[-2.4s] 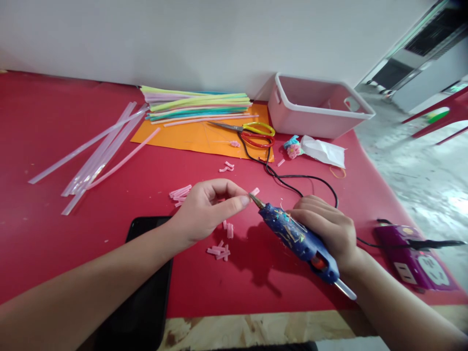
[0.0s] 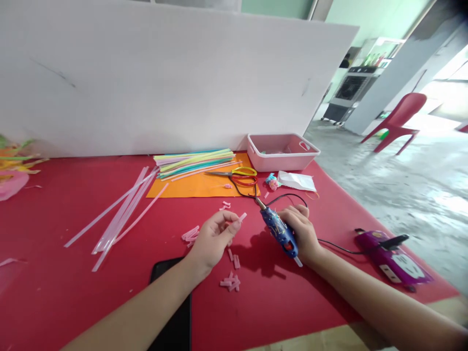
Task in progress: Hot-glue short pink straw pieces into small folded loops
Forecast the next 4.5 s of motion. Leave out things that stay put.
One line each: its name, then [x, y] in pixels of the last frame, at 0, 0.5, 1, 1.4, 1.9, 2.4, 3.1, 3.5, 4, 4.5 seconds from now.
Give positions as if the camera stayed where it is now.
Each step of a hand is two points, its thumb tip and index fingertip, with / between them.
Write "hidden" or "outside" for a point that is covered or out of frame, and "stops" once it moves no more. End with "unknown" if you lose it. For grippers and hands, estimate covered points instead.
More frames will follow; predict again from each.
blue hot glue gun: [279, 230] [274, 231] [279, 240] [276, 242] [277, 243] [278, 244] [278, 245] [277, 244] [276, 246] [276, 249]
right hand: [275, 227]/[274, 226] [272, 225]/[270, 225] [273, 232]/[270, 231] [271, 233]/[267, 231] [273, 235]/[267, 232] [275, 238]/[267, 233] stops

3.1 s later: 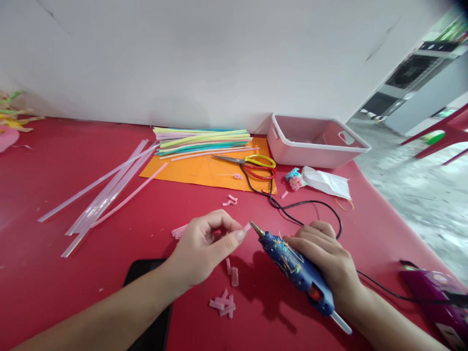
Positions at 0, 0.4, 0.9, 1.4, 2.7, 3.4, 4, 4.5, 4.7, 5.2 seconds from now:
blue hot glue gun: [295, 270] [295, 270] [293, 273] [292, 277] [293, 266] [284, 264] [282, 266] [281, 268] [281, 267] [308, 270]
left hand: [246, 231]/[236, 243] [246, 230]/[235, 243] [248, 233]/[236, 244] [247, 233]/[237, 244] [246, 231]/[235, 243] [240, 232]/[227, 242] [239, 234]/[226, 244] [239, 235]/[225, 244] [238, 234]/[225, 244] [246, 233]/[239, 242]
right hand: [292, 263]/[282, 250] [293, 265]/[281, 248] [293, 267]/[279, 250] [291, 262]/[279, 253] [300, 265]/[284, 243] [293, 243]/[279, 241] [293, 245]/[278, 243] [294, 247]/[277, 245] [293, 247]/[276, 245] [308, 270]/[288, 248]

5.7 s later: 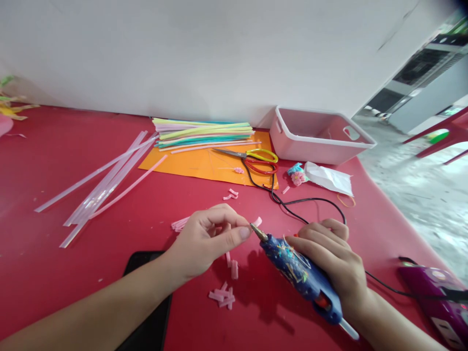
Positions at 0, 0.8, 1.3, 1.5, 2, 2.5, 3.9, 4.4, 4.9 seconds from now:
left hand: [250, 230]/[248, 238] [248, 229]/[244, 237] [247, 229]/[244, 236] [247, 228]/[246, 236] [249, 229]/[248, 236] [250, 228]/[250, 233] stops

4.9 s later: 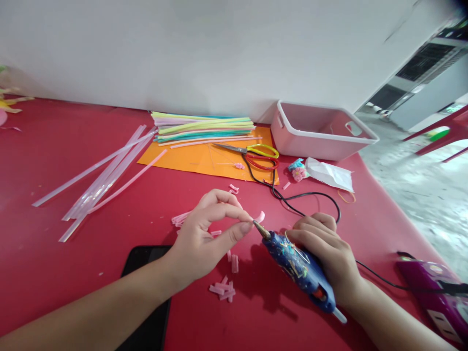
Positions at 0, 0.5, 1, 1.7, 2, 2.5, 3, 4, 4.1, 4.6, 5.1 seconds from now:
blue hot glue gun: [298, 266] [306, 267] [320, 273] [313, 276] [322, 276] [311, 281] [316, 271] [341, 231] [342, 233] [350, 236] [352, 249]
short pink straw piece: [259, 218] [259, 221] [259, 223] [262, 226] [261, 227] [261, 228] [259, 229] [278, 265] [280, 266] [281, 270] [275, 278]
left hand: [248, 225]/[251, 225] [249, 227]/[251, 228] [249, 225]/[250, 229] [252, 229]/[252, 233] [252, 229]/[250, 235] [252, 228]/[252, 234] [252, 227]/[252, 233] [261, 252]/[273, 261] [267, 258]/[273, 262] [268, 259]/[267, 268] [267, 274]/[260, 290]
right hand: [291, 249]/[283, 245] [297, 251]/[287, 245] [295, 252]/[290, 250] [293, 257]/[284, 253] [295, 252]/[291, 253] [295, 257]/[285, 253] [299, 246]/[289, 247] [288, 258]/[301, 245] [292, 260]/[305, 247] [293, 264]/[308, 251] [288, 274]/[305, 263]

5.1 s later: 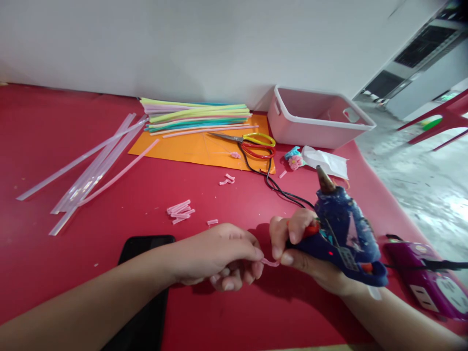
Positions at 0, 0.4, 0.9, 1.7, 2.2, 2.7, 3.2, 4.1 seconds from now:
blue hot glue gun: [345, 231] [349, 227] [302, 250] [294, 251] [294, 253] [303, 251] [299, 251] [303, 250]
short pink straw piece: [270, 262] [257, 217] [249, 197] [255, 200] stops
left hand: [262, 258]/[255, 274] [251, 221]/[248, 234] [239, 202]/[242, 213] [244, 206]/[250, 216] [245, 207]/[251, 219] [240, 206]/[247, 219] [242, 209]/[249, 219] [241, 208]/[245, 220]
right hand: [282, 258]/[298, 246] [289, 227]/[297, 222] [279, 245]/[282, 243] [275, 243]/[281, 245] [275, 242]/[281, 246] [282, 238]/[283, 242] [278, 242]/[285, 245] [279, 242]/[283, 245]

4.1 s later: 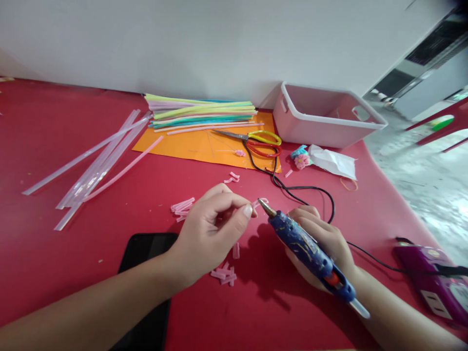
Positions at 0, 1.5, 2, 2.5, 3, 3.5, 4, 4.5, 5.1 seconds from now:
blue hot glue gun: [311, 252] [307, 249] [306, 251] [302, 252] [298, 251] [298, 251] [299, 255] [302, 256] [300, 252]
short pink straw piece: [260, 202] [257, 201] [248, 195] [249, 198] [247, 199] [249, 200] stops
left hand: [247, 207]/[251, 220] [244, 207]/[251, 220] [237, 202]/[236, 219] [237, 207]/[236, 226] [235, 208]/[232, 226] [237, 208]/[234, 226] [239, 211]/[236, 230] [240, 208]/[238, 227] [239, 211]/[238, 231]

